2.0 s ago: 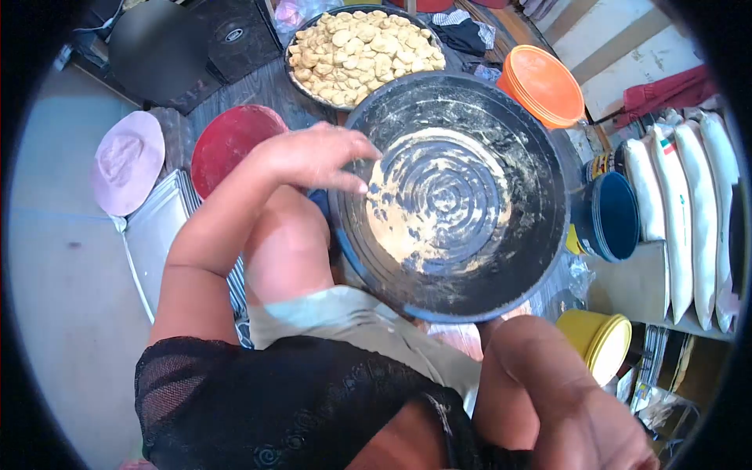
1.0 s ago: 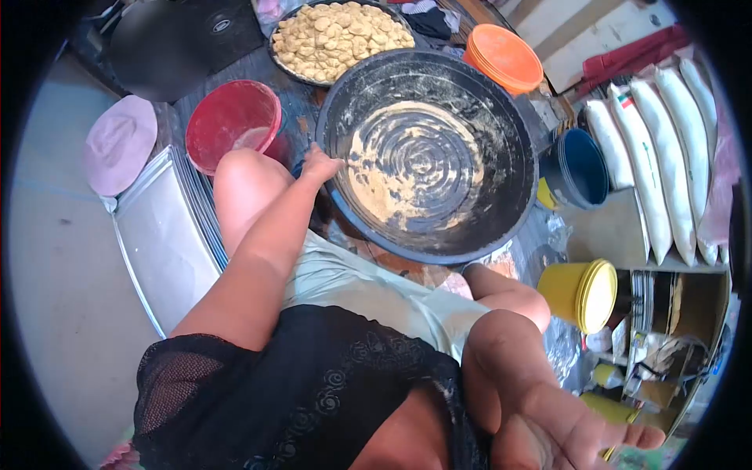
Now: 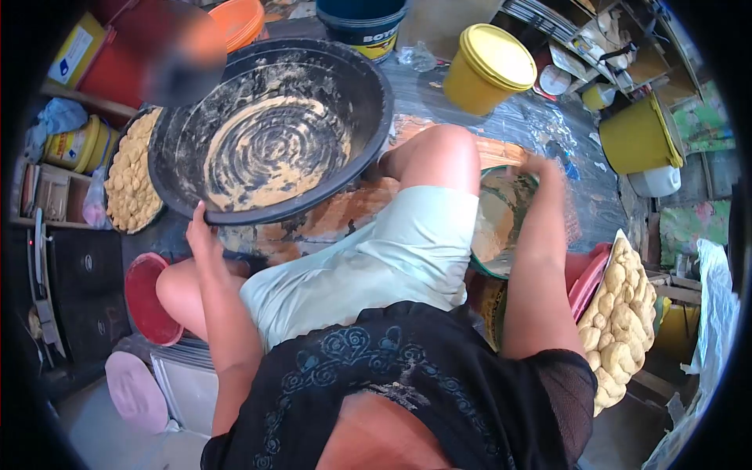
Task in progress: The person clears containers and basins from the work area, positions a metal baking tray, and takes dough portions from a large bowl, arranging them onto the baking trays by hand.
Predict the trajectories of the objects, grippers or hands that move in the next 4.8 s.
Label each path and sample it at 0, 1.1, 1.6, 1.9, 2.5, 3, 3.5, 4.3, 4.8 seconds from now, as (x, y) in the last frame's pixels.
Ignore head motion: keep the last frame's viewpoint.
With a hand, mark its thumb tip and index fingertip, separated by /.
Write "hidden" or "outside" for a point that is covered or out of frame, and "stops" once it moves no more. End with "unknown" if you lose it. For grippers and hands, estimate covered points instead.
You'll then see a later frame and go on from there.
large black basin with dough residue: (270, 132) (266, 146) (269, 142) (267, 142) (344, 146) (413, 137) (427, 122) (433, 80) (433, 80)
green bucket with yellow label: (503, 229) (564, 188) (560, 215) (560, 215) (560, 215) (560, 215) (560, 215) (560, 215) hidden
left hand: (199, 202)/(203, 206) (222, 225)/(227, 235) (222, 220)/(223, 230) (213, 228)/(215, 234) (254, 226)/(256, 224) (315, 192)/(303, 181) (333, 196)/(332, 188) (132, 214)/(131, 214) (158, 243)/(153, 243)
right hand: (509, 174)/(510, 149) (557, 224)/(547, 232) (387, 140)/(387, 148) (349, 150)/(356, 149) (454, 144)/(466, 144) (515, 192)/(516, 195) (507, 211)/(531, 208) (369, 125)/(369, 123) (220, 124)/(221, 115)

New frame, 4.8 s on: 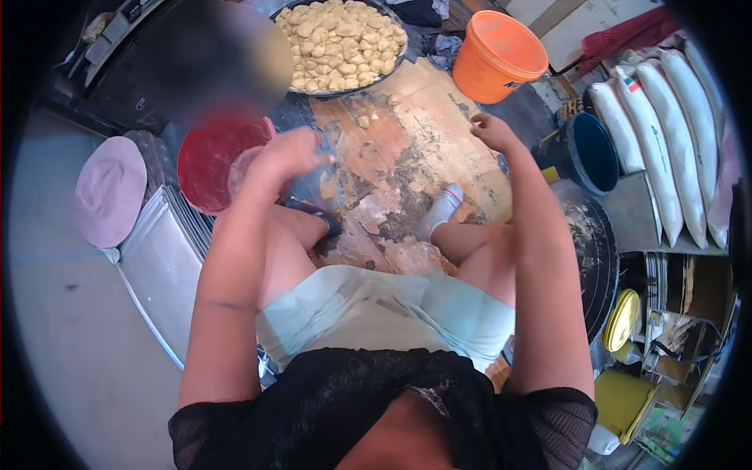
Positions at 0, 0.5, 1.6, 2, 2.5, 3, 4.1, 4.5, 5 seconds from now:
large black bowl full of dough portions: (336, 45) (336, 45) (336, 45) (332, 47) (335, 45) (356, 78) (388, 124) (393, 115) (394, 112)
small pale dough lump: (363, 121) (364, 119) (413, 45) hidden hidden hidden hidden hidden hidden
left hand: (334, 162)/(320, 147) (327, 180)/(334, 148) (327, 133)/(330, 112) (324, 134)/(325, 111) (334, 140)/(329, 121) (321, 128)/(302, 125) (307, 152)/(316, 156) (319, 148)/(320, 151) (293, 85)/(288, 84)
right hand: (471, 131)/(474, 121) (365, 132)/(365, 114) (414, 44)/(421, 41) (379, 79)/(381, 85) (377, 76)/(362, 81) (416, 116)/(402, 114) (480, 157)/(466, 156) (463, 105)/(485, 110) (352, 98)/(369, 83)

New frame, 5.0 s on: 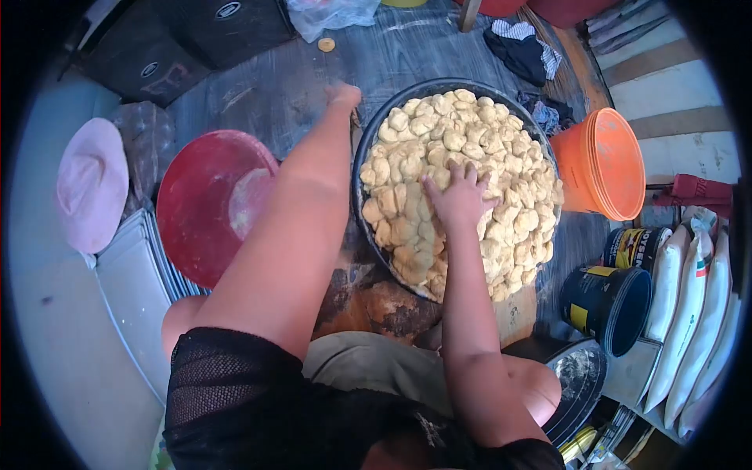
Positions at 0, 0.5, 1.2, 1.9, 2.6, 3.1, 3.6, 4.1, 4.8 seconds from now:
red plastic bucket: (217, 206) (217, 206) (217, 206) (217, 206) (217, 206) (217, 206) (217, 206) (225, 196) (263, 211)
small round dough lump: (327, 45) (327, 45) (328, 43) (457, 101) hidden hidden hidden hidden hidden
left hand: (351, 96)/(344, 90) (343, 65)/(335, 49) (342, 59)/(325, 46) (463, 108)/(458, 97) (178, 370)/(161, 331) (220, 436)/(197, 407) (287, 332)/(286, 297) (279, 265)/(277, 233) (324, 303)/(308, 278)
right hand: (426, 181)/(456, 163) (355, 141)/(376, 110) unknown

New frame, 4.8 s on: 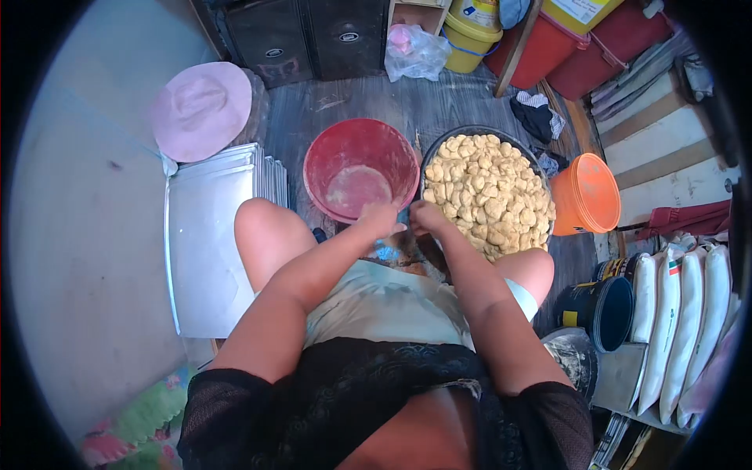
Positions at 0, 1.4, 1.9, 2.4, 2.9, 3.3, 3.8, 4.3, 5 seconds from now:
red plastic bucket: (361, 172) (358, 156) (360, 152) hidden hidden hidden hidden hidden hidden
metal baking tray: (213, 241) (218, 254) (212, 255) (299, 201) (347, 172) (336, 164) (344, 167) (344, 165) (350, 154)
left hand: (402, 227)/(393, 211) (217, 318)/(198, 333) (204, 322)/(203, 312) (268, 283)/(271, 262) (340, 262)/(348, 258) (285, 191)/(281, 193) (283, 196)/(280, 200) (286, 193)/(285, 196) (295, 179)/(275, 170)
right hand: (406, 210)/(407, 210) (347, 207)/(343, 195) (341, 196)/(337, 175) (358, 127)/(340, 137) (395, 127)/(399, 122) (294, 134)/(289, 128) (329, 109)/(328, 109) (477, 177)/(480, 177) (492, 181)/(493, 179)

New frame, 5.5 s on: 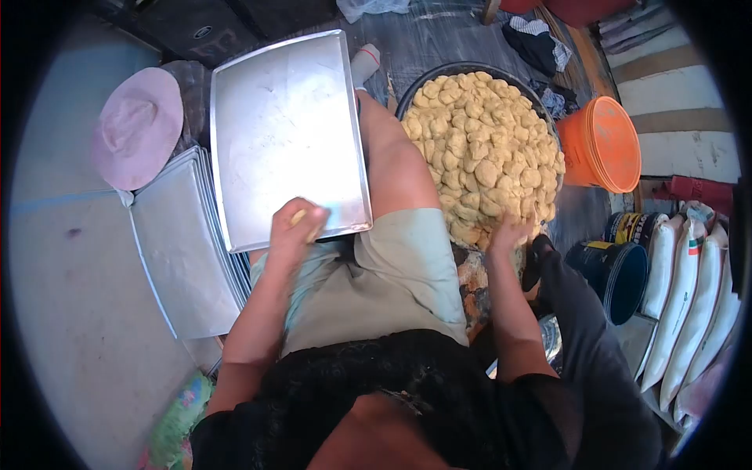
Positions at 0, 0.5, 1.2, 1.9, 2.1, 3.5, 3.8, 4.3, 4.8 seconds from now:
dough portion: (302, 220) (275, 173) (273, 173) (273, 173) (273, 173) (247, 127) (242, 124) (242, 124) (221, 88)
dough portion: hidden hidden hidden hidden hidden hidden (467, 130) (313, 88) (254, 75)
dough portion: hidden hidden hidden hidden hidden hidden hidden (323, 105) (285, 60)
dough portion: hidden hidden hidden hidden hidden hidden hidden (316, 118) (301, 134)
dough portion: hidden hidden hidden hidden hidden hidden hidden (304, 123) (277, 157)
left hand: (321, 209)/(319, 217) (289, 183)/(278, 167) (205, 216)/(198, 209) (236, 209)/(223, 200) (237, 212)/(214, 199) (258, 128)/(245, 114) (247, 130)/(224, 115) (254, 131)/(237, 119) (229, 89)/(223, 81)
right hand: (507, 208)/(530, 209) (494, 239)/(475, 230) (510, 231)/(495, 225) (499, 214)/(526, 205) (487, 219)/(514, 203) (444, 151)/(442, 136) (467, 134)/(467, 125) (308, 96)/(304, 83) (246, 71)/(250, 62)

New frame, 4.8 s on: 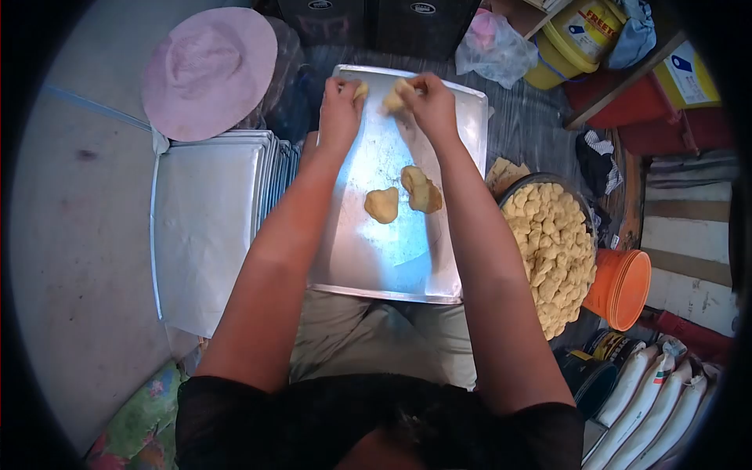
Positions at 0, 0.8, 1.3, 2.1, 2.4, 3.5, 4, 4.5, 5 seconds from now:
dough portion: (360, 90) (365, 89) (368, 88) (373, 83) stops
dough portion: (425, 197) (425, 197) (452, 101) (466, 106) stops
dough portion: (382, 204) (382, 204) (382, 204) (385, 209) (365, 138) (373, 143) (364, 123) (362, 115) (360, 106)
dough portion: hidden hidden hidden hidden hidden (587, 260) (394, 197) (396, 123) (399, 124)
dough portion: hidden hidden hidden hidden hidden (600, 264) (414, 202) (415, 158) (420, 138)
clump of dough portions: hidden hidden hidden hidden hidden (577, 274) (397, 226) (405, 217) (405, 217)
left hand: (362, 95)/(358, 81) (404, 97)/(403, 78) (374, 93)/(368, 75) (391, 210)/(399, 184) (365, 153)/(375, 134) (375, 176)/(372, 156) (361, 139)/(363, 123) (390, 123)/(384, 111) (397, 134)/(401, 121)
right hand: (400, 91)/(403, 82) (416, 171)/(415, 138) (444, 99)/(453, 83) (391, 224)/(391, 194) (506, 238)/(529, 220) (588, 285)/(600, 267) (403, 220)/(402, 188) (395, 129)/(408, 115) (430, 140)/(434, 131)

